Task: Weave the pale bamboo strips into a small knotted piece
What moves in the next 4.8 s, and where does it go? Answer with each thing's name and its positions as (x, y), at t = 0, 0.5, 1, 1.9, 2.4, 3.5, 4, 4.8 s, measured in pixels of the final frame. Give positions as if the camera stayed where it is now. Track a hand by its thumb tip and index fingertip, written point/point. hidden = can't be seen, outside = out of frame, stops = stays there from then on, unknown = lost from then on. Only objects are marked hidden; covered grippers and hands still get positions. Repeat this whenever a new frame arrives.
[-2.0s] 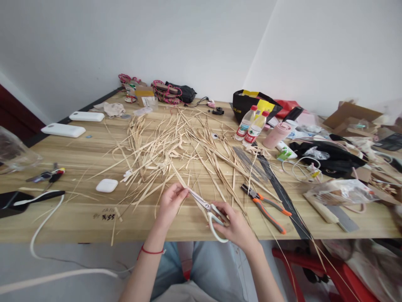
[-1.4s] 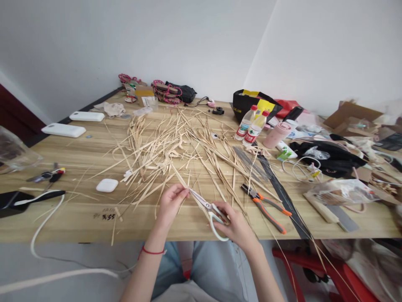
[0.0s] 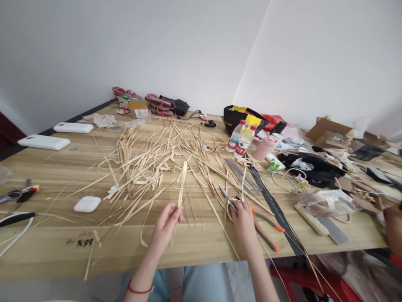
pale bamboo strip: (181, 193) (217, 213) (289, 218) (219, 198) (215, 204) (211, 195) (208, 188) (215, 209)
left hand: (182, 210)/(183, 211) (212, 226)/(217, 218) (187, 215)/(185, 210) (190, 214)/(187, 203) (189, 215)/(187, 205) (193, 212)/(189, 211) (189, 209)/(186, 207) (191, 208)/(187, 208)
right hand: (233, 208)/(230, 203) (200, 234)/(197, 235) (273, 216)/(280, 217) (199, 206)/(197, 205) (191, 212)/(189, 212) (193, 209)/(195, 211) (194, 210)/(195, 214) (196, 216)/(196, 214)

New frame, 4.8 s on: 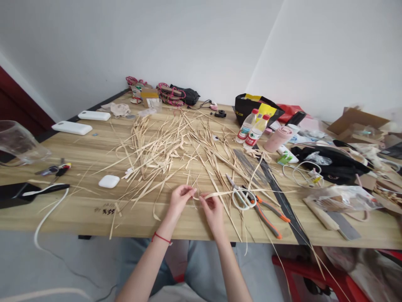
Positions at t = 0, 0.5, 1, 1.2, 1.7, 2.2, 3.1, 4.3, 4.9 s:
pale bamboo strip: (220, 194) (225, 195) (220, 187) (215, 178) (219, 193) (219, 197) (219, 197) (216, 193) (194, 190)
right hand: (202, 198)/(202, 197) (205, 198)/(204, 197) (203, 199)/(203, 196) (203, 198)/(203, 198) (203, 199)/(206, 198) (202, 203)/(204, 202) (206, 200)/(208, 199) (199, 203)/(199, 200) (194, 192)/(192, 190)

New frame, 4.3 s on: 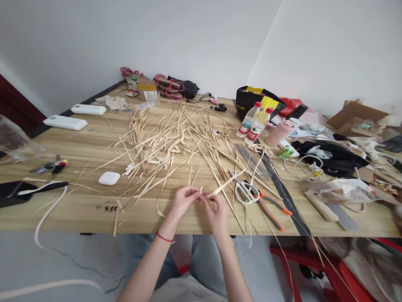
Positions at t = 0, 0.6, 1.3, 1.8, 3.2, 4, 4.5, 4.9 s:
pale bamboo strip: (220, 188) (197, 186) (201, 183) (196, 186) (196, 178) (197, 191) stops
left hand: (203, 194)/(201, 193) (202, 193)/(200, 191) (202, 195)/(197, 190) (202, 195)/(200, 193) (201, 194)/(192, 193) (200, 192)/(188, 192) stops
right hand: (204, 199)/(203, 195) (198, 188)/(196, 186) (205, 191)/(205, 189) (198, 190)/(198, 189) (198, 179)/(196, 180) (193, 186)/(191, 181) (194, 187)/(190, 185) (200, 189)/(194, 187)

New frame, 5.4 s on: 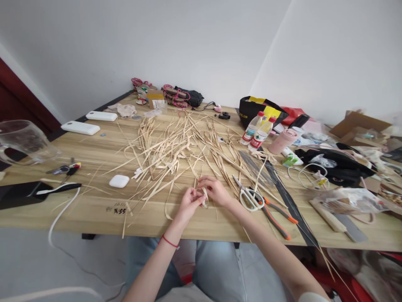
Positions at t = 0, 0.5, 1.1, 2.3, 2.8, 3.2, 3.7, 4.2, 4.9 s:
pale bamboo strip: (205, 194) (203, 194) (209, 187) (205, 188) (203, 188) (211, 185) stops
right hand: (204, 190)/(197, 190) (207, 192)/(205, 190) (233, 180)/(232, 184) (225, 175)/(224, 169) (233, 172)/(231, 162) (250, 160)/(248, 161) (264, 162)/(269, 171) (260, 145)/(258, 163) (224, 166)/(233, 172)

